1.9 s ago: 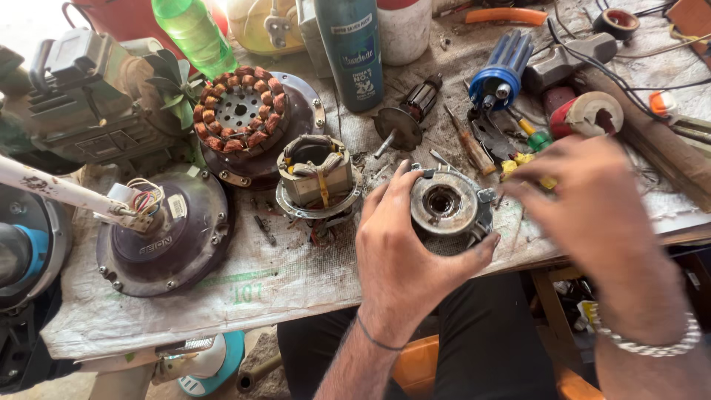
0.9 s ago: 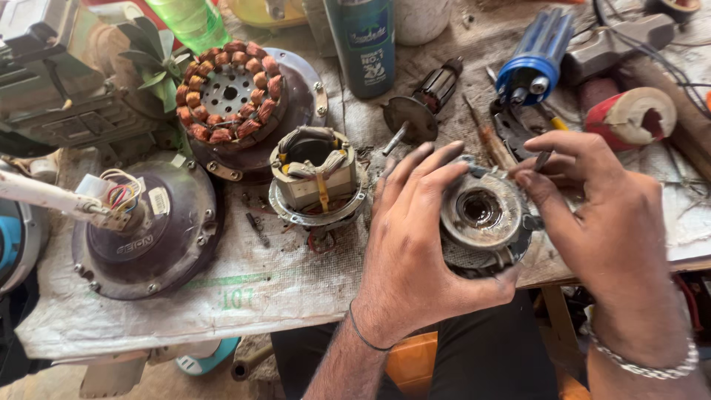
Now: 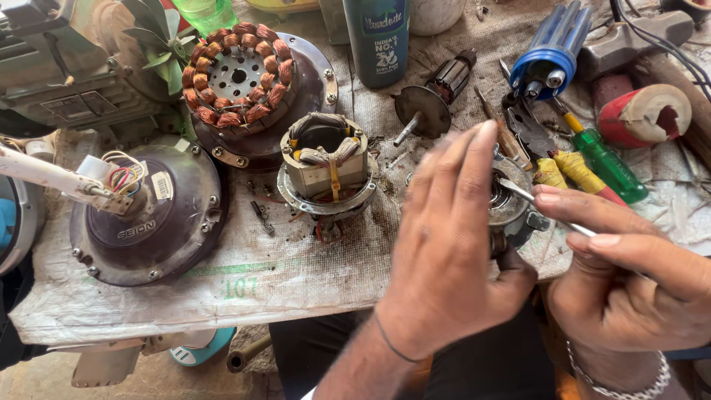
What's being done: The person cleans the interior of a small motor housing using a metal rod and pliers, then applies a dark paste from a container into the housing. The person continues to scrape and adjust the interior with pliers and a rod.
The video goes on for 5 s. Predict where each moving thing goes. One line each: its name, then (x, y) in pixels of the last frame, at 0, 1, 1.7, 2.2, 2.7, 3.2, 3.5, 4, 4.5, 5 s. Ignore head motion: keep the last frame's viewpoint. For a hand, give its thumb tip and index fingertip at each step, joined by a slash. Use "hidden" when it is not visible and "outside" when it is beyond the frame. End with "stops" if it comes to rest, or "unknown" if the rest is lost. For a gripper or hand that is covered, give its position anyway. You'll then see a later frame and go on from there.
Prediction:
small round grey metal motor housing: (502, 202) (493, 200) (489, 191) (485, 191) (502, 208) stops
thin flat-tipped metal rod: (580, 230) (582, 224) (570, 228) (570, 221) (565, 220) (573, 233) (570, 238) (588, 248) (568, 244) (540, 218)
pliers with red handles wrapped in yellow tape: (561, 170) (561, 170) (561, 170) (561, 170) (560, 180) (706, 306) outside outside outside outside
left hand: (516, 258)/(480, 128) (504, 249)/(445, 144) (531, 218)/(525, 194) (533, 213)/(547, 200) (538, 213)/(549, 205) (541, 226)/(558, 220) (541, 230)/(558, 228) (546, 243)/(568, 241) (539, 241)/(554, 227) (518, 216)/(531, 191)
right hand: (595, 227)/(607, 242) (591, 213)/(585, 235) (571, 217)/(594, 230) (594, 207)/(628, 199) (558, 232)/(589, 198) (658, 321)/outside (665, 344)/outside (631, 330)/(679, 315) (619, 333)/(680, 322) outside

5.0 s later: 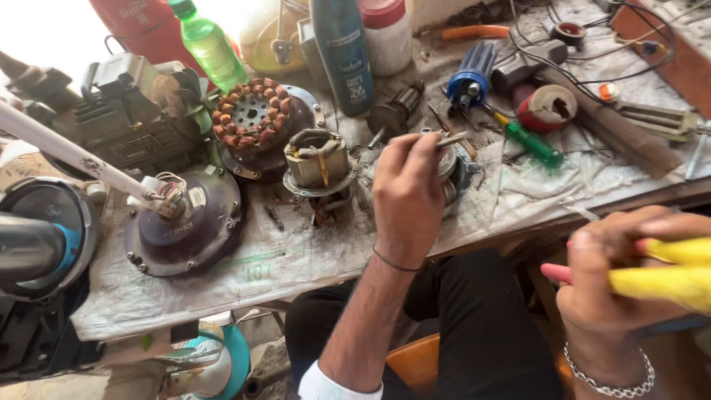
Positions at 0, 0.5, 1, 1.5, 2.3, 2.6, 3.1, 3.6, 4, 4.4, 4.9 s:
small round grey metal motor housing: (453, 170) (453, 170) (453, 170) (453, 170) (453, 170) (453, 170) (442, 156) (447, 145) (455, 139) stops
thin flat-tipped metal rod: (447, 141) (422, 138) (405, 140) (410, 134) (395, 140) (402, 146) (414, 160) (404, 162) (429, 158) (426, 143) (431, 138)
pliers with red handles wrapped in yellow tape: (664, 270) (611, 218) (601, 218) (594, 218) (571, 189) (573, 191) (547, 189) (574, 193) (575, 191) (570, 192) (568, 193)
left hand: (436, 144)/(436, 123) (431, 135)/(429, 122) (417, 134)/(419, 127) (421, 132)/(424, 129) (406, 133)/(407, 124) (415, 137)/(412, 128) (425, 148)/(422, 143) (415, 149)/(410, 145) (424, 150)/(430, 136) (436, 137)/(435, 128) (443, 143)/(446, 136)
right hand: (582, 230)/(628, 229) (546, 206)/(590, 190) (550, 210)/(582, 198) (544, 209)/(576, 197) (524, 205)/(582, 185) (526, 203)/(582, 185) (510, 209)/(569, 182) (527, 210)/(586, 191) (527, 206)/(587, 187) (523, 211)/(582, 189) (519, 211)/(578, 189)

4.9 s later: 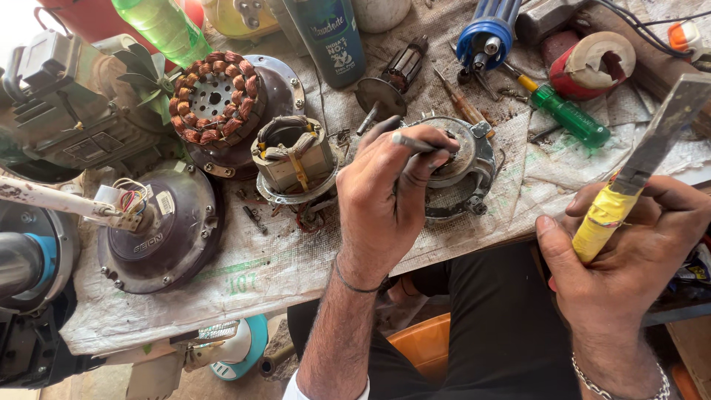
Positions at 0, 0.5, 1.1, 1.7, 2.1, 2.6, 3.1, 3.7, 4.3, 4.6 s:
small round grey metal motor housing: (451, 162) (451, 162) (432, 143) (414, 160) (424, 146) (428, 145) (446, 139) stops
thin flat-tipped metal rod: (420, 146) (423, 135) (400, 142) (344, 146) (353, 167) (397, 142) (427, 131) (428, 136) (452, 147) (441, 126)
pliers with red handles wrapped in yellow tape: (612, 203) (612, 205) (605, 193) (587, 190) (563, 143) (614, 134) (635, 150) (639, 149) (638, 152) (641, 155)
left hand: (437, 151)/(440, 143) (440, 128)/(435, 122) (424, 134)/(422, 123) (362, 142)/(365, 134) (370, 157)/(380, 146) (417, 138)/(417, 131) (423, 129)/(423, 109) (432, 128)/(427, 111) (429, 141)/(448, 118) (437, 114)/(437, 104)
right hand: (543, 222)/(629, 200) (541, 224)/(629, 202) (557, 210)/(590, 177) (543, 216)/(561, 176) (515, 190)/(543, 134) (586, 160)/(615, 103) (622, 172)/(614, 126) (617, 175)/(600, 140) (608, 182)/(585, 152) (610, 183)/(586, 153)

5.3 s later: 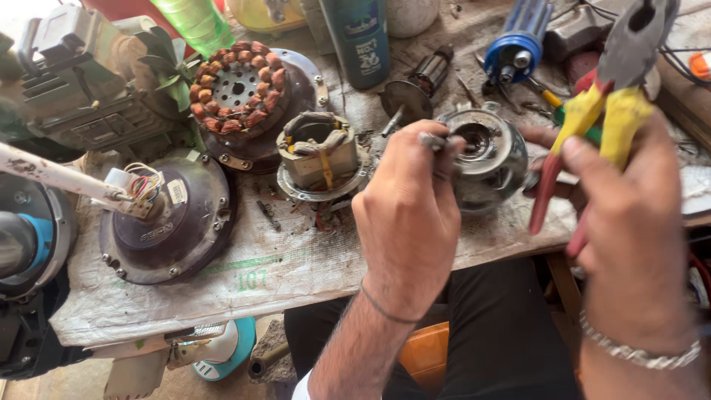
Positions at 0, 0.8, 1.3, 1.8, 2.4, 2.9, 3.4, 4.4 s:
small round grey metal motor housing: (480, 153) (496, 159) (499, 160) (501, 161) (493, 162) (492, 160) (492, 160) (483, 153)
thin flat-tipped metal rod: (441, 143) (483, 135) (495, 124) (503, 109) (494, 102) (470, 89) (475, 81) (583, 118)
pliers with red handles wrapped in yellow tape: (604, 114) (604, 99) (597, 106) (604, 110) (613, 112) (618, 114) (601, 110) (525, 138)
left hand: (455, 138)/(440, 131) (473, 143)/(478, 119) (498, 133)/(488, 122) (496, 137)/(494, 116) (482, 137)/(486, 107) (476, 106)/(478, 90) (480, 108)/(479, 84) (547, 197)/(422, 83)
right hand: (577, 144)/(589, 99) (580, 123)/(591, 83) (571, 131)/(588, 89) (576, 136)/(597, 96) (586, 138)/(607, 100) (596, 139)/(614, 109) (572, 139)/(618, 107) (587, 106)/(610, 97)

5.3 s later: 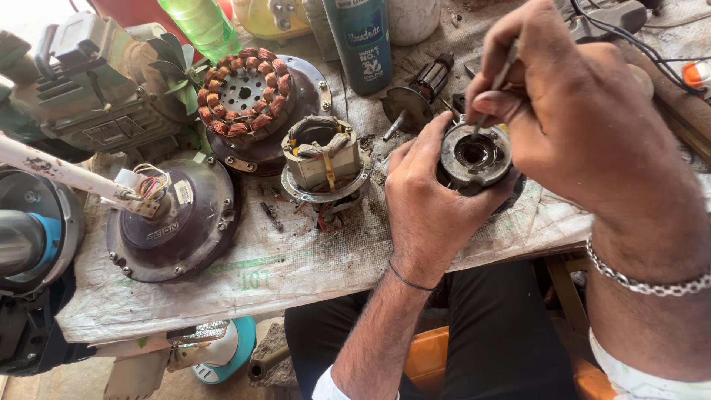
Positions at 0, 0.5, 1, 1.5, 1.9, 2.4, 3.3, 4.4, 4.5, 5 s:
small round grey metal motor housing: (478, 160) (479, 160) (479, 159) (478, 159) (476, 158) (472, 162) (474, 159) (477, 161) (475, 160) (492, 192)
thin flat-tipped metal rod: (499, 81) (492, 88) (516, 109) (519, 84) (508, 99) (479, 109) (495, 87) (511, 129) (521, 129) (605, 184)
left hand: (514, 177)/(449, 116) (513, 176)/(448, 118) (512, 173)/(443, 119) (513, 172)/(444, 118) (519, 174)/(440, 124) (513, 180)/(435, 121) (512, 176)/(437, 125) (513, 182)/(441, 126) (512, 182)/(440, 128) (530, 213)/(464, 147)
right hand: (516, 79)/(500, 55) (485, 86)/(495, 64) (480, 97)/(495, 73) (499, 93)/(510, 70) (499, 105)/(512, 85) (468, 115)/(471, 92) (502, 82)/(503, 64) (483, 137)/(489, 121) (516, 130)/(511, 121) (536, 172)/(530, 176)

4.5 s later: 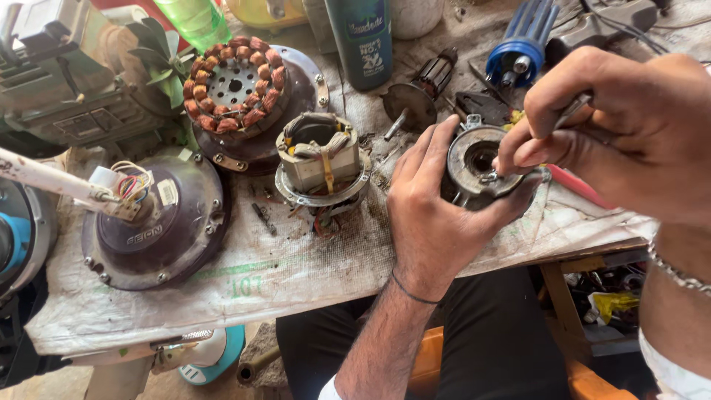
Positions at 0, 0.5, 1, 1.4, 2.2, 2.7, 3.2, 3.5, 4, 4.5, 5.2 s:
small round grey metal motor housing: (487, 164) (507, 200) (512, 205) (508, 201) (501, 197) (502, 196) (500, 199) (500, 197) (502, 199) (501, 197) (487, 193)
thin flat-tipped metal rod: (544, 133) (639, 196) (633, 201) (616, 203) (601, 171) (612, 186) (603, 198) (618, 196) (621, 231) (657, 157) hidden
left hand: (527, 188)/(450, 129) (547, 223)/(480, 151) (555, 230)/(493, 159) (552, 232)/(486, 154) (546, 219)/(477, 149) (544, 214)/(473, 149) (545, 220)/(476, 148) (544, 219)/(476, 147) (542, 221)/(477, 150) (544, 214)/(469, 149) (538, 205)/(453, 145)
right hand: (538, 134)/(534, 124) (560, 181)/(553, 184) (668, 216)/(659, 189) (592, 219)/(631, 189) (595, 168)/(614, 163) (619, 178)/(636, 177) (620, 200)/(630, 207) (637, 197)/(644, 205) (598, 218)/(640, 224) (638, 164)/(655, 165) (538, 151)/(544, 127)

